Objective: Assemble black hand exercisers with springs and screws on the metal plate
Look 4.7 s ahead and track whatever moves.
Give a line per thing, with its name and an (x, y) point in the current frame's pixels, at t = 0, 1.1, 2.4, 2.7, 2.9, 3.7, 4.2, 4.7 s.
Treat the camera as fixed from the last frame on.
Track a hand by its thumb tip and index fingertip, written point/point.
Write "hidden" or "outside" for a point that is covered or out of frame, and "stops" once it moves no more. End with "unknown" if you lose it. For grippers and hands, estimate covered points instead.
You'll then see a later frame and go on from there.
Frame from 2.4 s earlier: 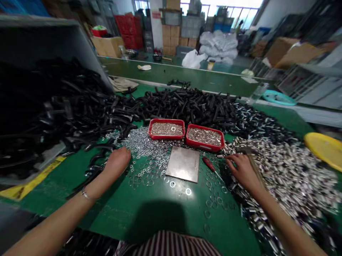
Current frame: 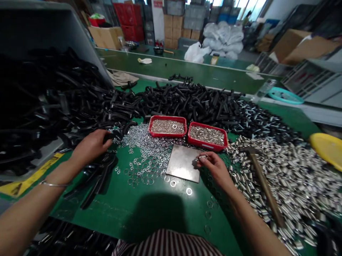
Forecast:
black exerciser handle with spring slot: (105, 139) (181, 173) (184, 161) (183, 162) (180, 158) (183, 164) (184, 165) (188, 165)
silver coil spring: (200, 158) (192, 156) (181, 146) (179, 143) (176, 140) (180, 144) (183, 145) (182, 145)
adjusting screw with black knob: hidden hidden hidden hidden (234, 133) (202, 159) (195, 159) (190, 157)
left hand: (112, 139)/(112, 135) (188, 158)/(188, 163) (186, 148)/(189, 150) (185, 144)/(186, 149) (183, 142)/(184, 147) (186, 144)/(186, 149) (189, 147)/(190, 152) (188, 148)/(185, 152)
right hand: (202, 157)/(202, 155) (204, 161)/(201, 160) (189, 160)/(189, 157) (207, 154)/(203, 148) (232, 135)/(230, 132) (205, 164)/(203, 157) (198, 166)/(197, 159) (192, 158)/(193, 159)

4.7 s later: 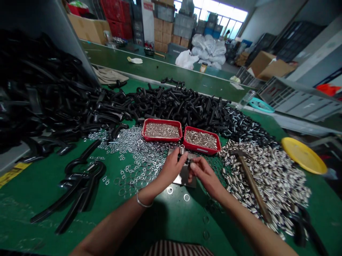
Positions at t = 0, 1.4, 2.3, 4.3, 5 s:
wooden-handled hammer: (251, 181) (251, 181) (251, 181) hidden (219, 176)
black exerciser handle with spring slot: (188, 171) (186, 172) (186, 173) (181, 169) (181, 171)
silver coil spring: (181, 151) (184, 153) (185, 157) (193, 164) hidden
adjusting screw with black knob: (190, 163) (189, 167) (189, 169) (188, 175) (186, 175)
left hand: (187, 154)/(184, 157) (189, 157)/(186, 160) (187, 158)/(186, 159) (191, 142)/(193, 141) (185, 160)/(182, 163)
right hand: (192, 164)/(192, 165) (189, 167)/(187, 175) (192, 165)/(186, 175) unknown

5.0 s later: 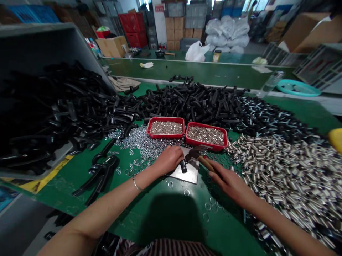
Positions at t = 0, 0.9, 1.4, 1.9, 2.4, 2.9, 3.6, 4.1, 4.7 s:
wooden-handled hammer: (215, 172) (202, 165) (199, 161) (202, 164) (200, 165) (203, 165) (205, 168) (208, 180) (208, 180)
black exerciser handle with spring slot: (179, 166) (182, 164) (187, 184) (187, 180) (192, 180) (191, 188) (189, 183) (178, 174) (178, 174)
black hooked exerciser handle: hidden hidden (118, 123) (108, 115) (180, 169) (183, 168) (186, 172) (176, 163) (173, 163)
silver coil spring: hidden hidden (197, 165) (199, 165) hidden hidden (195, 170) (186, 161) (186, 161)
left hand: (184, 156)/(182, 159) (189, 169)/(177, 149) (129, 129)/(125, 125) (114, 113)/(111, 116) (176, 155)/(180, 152) (186, 156)/(187, 156) (186, 168)/(188, 168) (188, 153)/(182, 153) (196, 129)/(196, 130)
right hand: (211, 173)/(205, 160) (198, 166)/(195, 162) (193, 166)/(189, 168) (197, 165)/(193, 168) (193, 160)/(194, 165) (192, 163)/(193, 168) (188, 171)/(185, 176) (203, 144)/(201, 144) (203, 132)/(202, 133)

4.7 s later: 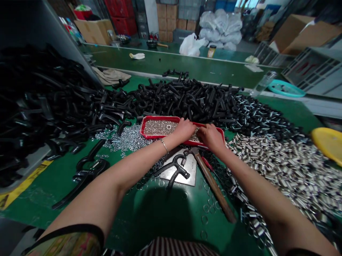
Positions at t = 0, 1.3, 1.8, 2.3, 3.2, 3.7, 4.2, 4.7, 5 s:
wooden-handled hammer: (209, 179) (209, 179) (211, 182) (213, 180) (224, 193) (270, 210) stops
red-handled screwdriver: (209, 166) (209, 166) (209, 166) (209, 166) (209, 166) (209, 169) (194, 150) (192, 149) (193, 153)
black exerciser handle with spring slot: (175, 176) (174, 178) (180, 172) (179, 172) (179, 169) (173, 171) stops
black hooked exerciser handle: (169, 165) (175, 164) (177, 161) (176, 163) (175, 161) (185, 170) (186, 171) stops
silver coil spring: (183, 162) hidden (184, 164) (185, 162) (184, 159) (177, 156) (181, 156) stops
left hand: (194, 129)/(193, 130) (180, 169)/(179, 167) (179, 175)/(182, 165) (178, 175)/(177, 159) (179, 171)/(177, 156) (175, 167)/(176, 160) (177, 169)/(178, 158) stops
right hand: (201, 132)/(200, 133) (188, 157)/(187, 158) (202, 166)/(205, 165) (204, 175)/(201, 169) (217, 196)/(214, 191) (212, 167)/(214, 167) (193, 150)/(194, 149) (188, 151)/(190, 150) (188, 152)/(191, 152)

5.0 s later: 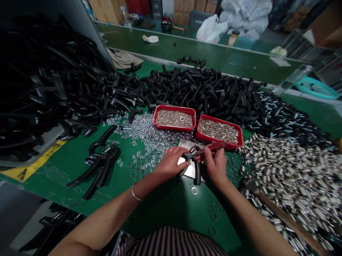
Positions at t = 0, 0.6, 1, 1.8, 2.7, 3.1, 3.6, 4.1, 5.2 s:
red-handled screwdriver: (210, 149) (216, 136) (213, 148) (218, 155) (222, 167) stops
left hand: (190, 163)/(190, 153) (190, 165)/(190, 153) (189, 165)/(190, 153) (191, 166)/(191, 153) (167, 119)/(169, 119) (164, 116)/(164, 116) (167, 117)/(168, 116) (192, 155)/(190, 156) (171, 120)/(173, 120)
right hand: (205, 148)/(207, 148) (212, 135)/(209, 139) (209, 149)/(210, 148) (212, 164)/(212, 162) (201, 119)/(197, 111) (182, 121)/(183, 121) (180, 121)/(180, 121) (181, 123)/(179, 122) (195, 128)/(194, 127)

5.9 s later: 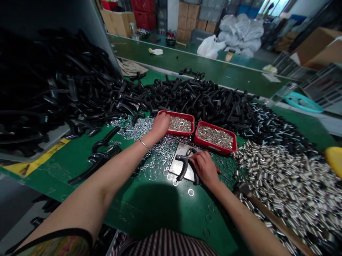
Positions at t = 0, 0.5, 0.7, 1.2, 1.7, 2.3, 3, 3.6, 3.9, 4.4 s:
wooden-handled hammer: (271, 216) (271, 216) (271, 216) (273, 220) (253, 198) (223, 178) (232, 185) (236, 162) (221, 159) (220, 168)
left hand: (168, 120)/(169, 120) (169, 121)/(171, 120) (168, 123)/(169, 123) (165, 150)/(164, 148) (177, 152)/(176, 151) (184, 150)/(183, 150) (192, 147)/(192, 148) (190, 159)/(189, 156) (189, 163)/(188, 159) (188, 165)/(182, 162)
right hand: (191, 160)/(189, 161) (191, 160)/(191, 161) (190, 159)/(191, 161) (253, 204)/(256, 199) (237, 187)/(236, 192) (209, 172)/(209, 180) (220, 172)/(215, 177) (216, 154)/(214, 159) (206, 150)/(206, 157) (208, 162)/(208, 167)

